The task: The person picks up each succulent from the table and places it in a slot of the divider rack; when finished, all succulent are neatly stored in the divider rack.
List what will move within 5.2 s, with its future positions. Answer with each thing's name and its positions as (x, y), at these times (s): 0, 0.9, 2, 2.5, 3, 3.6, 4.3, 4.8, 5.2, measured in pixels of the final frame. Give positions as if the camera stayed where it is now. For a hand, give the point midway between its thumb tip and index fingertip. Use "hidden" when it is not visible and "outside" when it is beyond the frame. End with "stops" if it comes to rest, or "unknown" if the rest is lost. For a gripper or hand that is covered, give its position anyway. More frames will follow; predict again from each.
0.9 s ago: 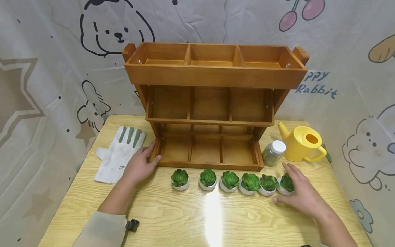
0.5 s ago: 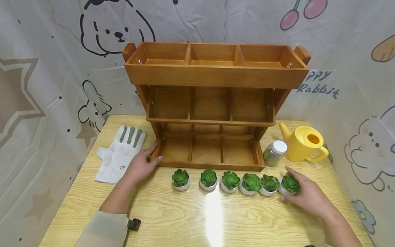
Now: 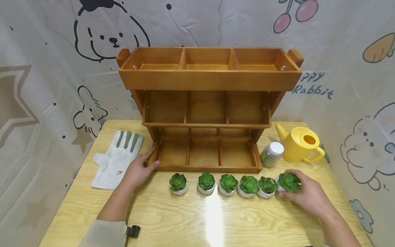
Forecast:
green succulent in white pot: (288, 183) (281, 170) (258, 154) (257, 145) (254, 132) (249, 119) (244, 112) (239, 114) (240, 114)
right hand: (279, 181) (274, 168) (253, 153) (252, 144) (250, 131) (245, 119) (239, 112) (236, 115) (236, 115)

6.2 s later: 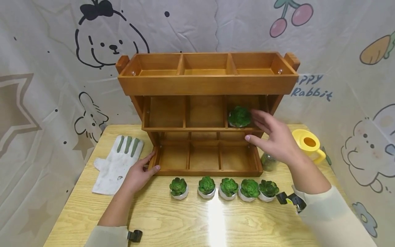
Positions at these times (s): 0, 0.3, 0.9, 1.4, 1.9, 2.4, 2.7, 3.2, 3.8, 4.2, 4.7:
green succulent in white pot: (268, 191) (268, 191) (268, 191) (268, 191) (268, 191) (268, 191) (268, 191) (268, 190) (269, 189) (269, 184) (268, 180)
right hand: (247, 125) (250, 131) (258, 143) (261, 154) (264, 164) (262, 175) (261, 180) (261, 187) (263, 187) (263, 183) (262, 178)

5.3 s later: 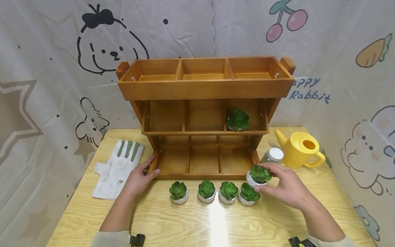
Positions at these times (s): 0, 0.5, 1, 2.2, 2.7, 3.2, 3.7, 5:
green succulent in white pot: (259, 176) (250, 170) (238, 166) (216, 146) (210, 138) (204, 129) (198, 122) (194, 121)
right hand: (254, 175) (245, 170) (234, 166) (214, 147) (208, 140) (202, 131) (197, 122) (193, 121)

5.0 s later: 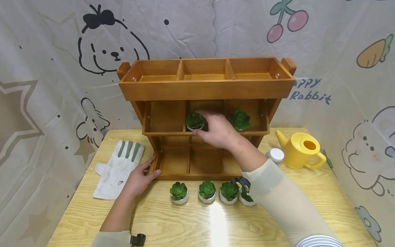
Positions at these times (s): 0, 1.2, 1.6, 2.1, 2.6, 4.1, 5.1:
right hand: (193, 122) (204, 128) (209, 133) (215, 142) (222, 150) (238, 178) (244, 191)

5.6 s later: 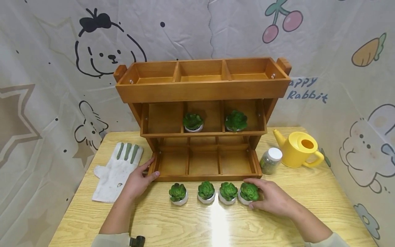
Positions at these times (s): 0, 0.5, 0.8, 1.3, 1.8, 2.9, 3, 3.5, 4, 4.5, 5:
green succulent in white pot: (248, 193) (248, 192) (247, 188) (246, 183) (239, 178) (215, 165) (213, 165) (202, 160) (193, 156) (181, 151) (168, 143)
right hand: (244, 191) (244, 190) (244, 186) (242, 181) (236, 176) (213, 164) (211, 164) (201, 160) (192, 156) (180, 150) (168, 144)

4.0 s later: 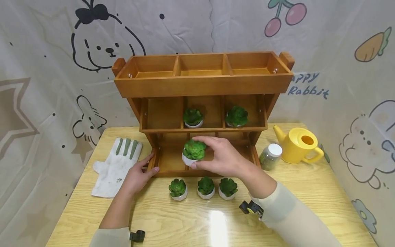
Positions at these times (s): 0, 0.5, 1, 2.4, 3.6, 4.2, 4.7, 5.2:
green succulent in white pot: (193, 152) (182, 147) (168, 140) (149, 119) (151, 119) stops
right hand: (192, 152) (180, 147) (168, 140) (149, 117) (153, 118) (158, 123) (165, 128) (174, 133)

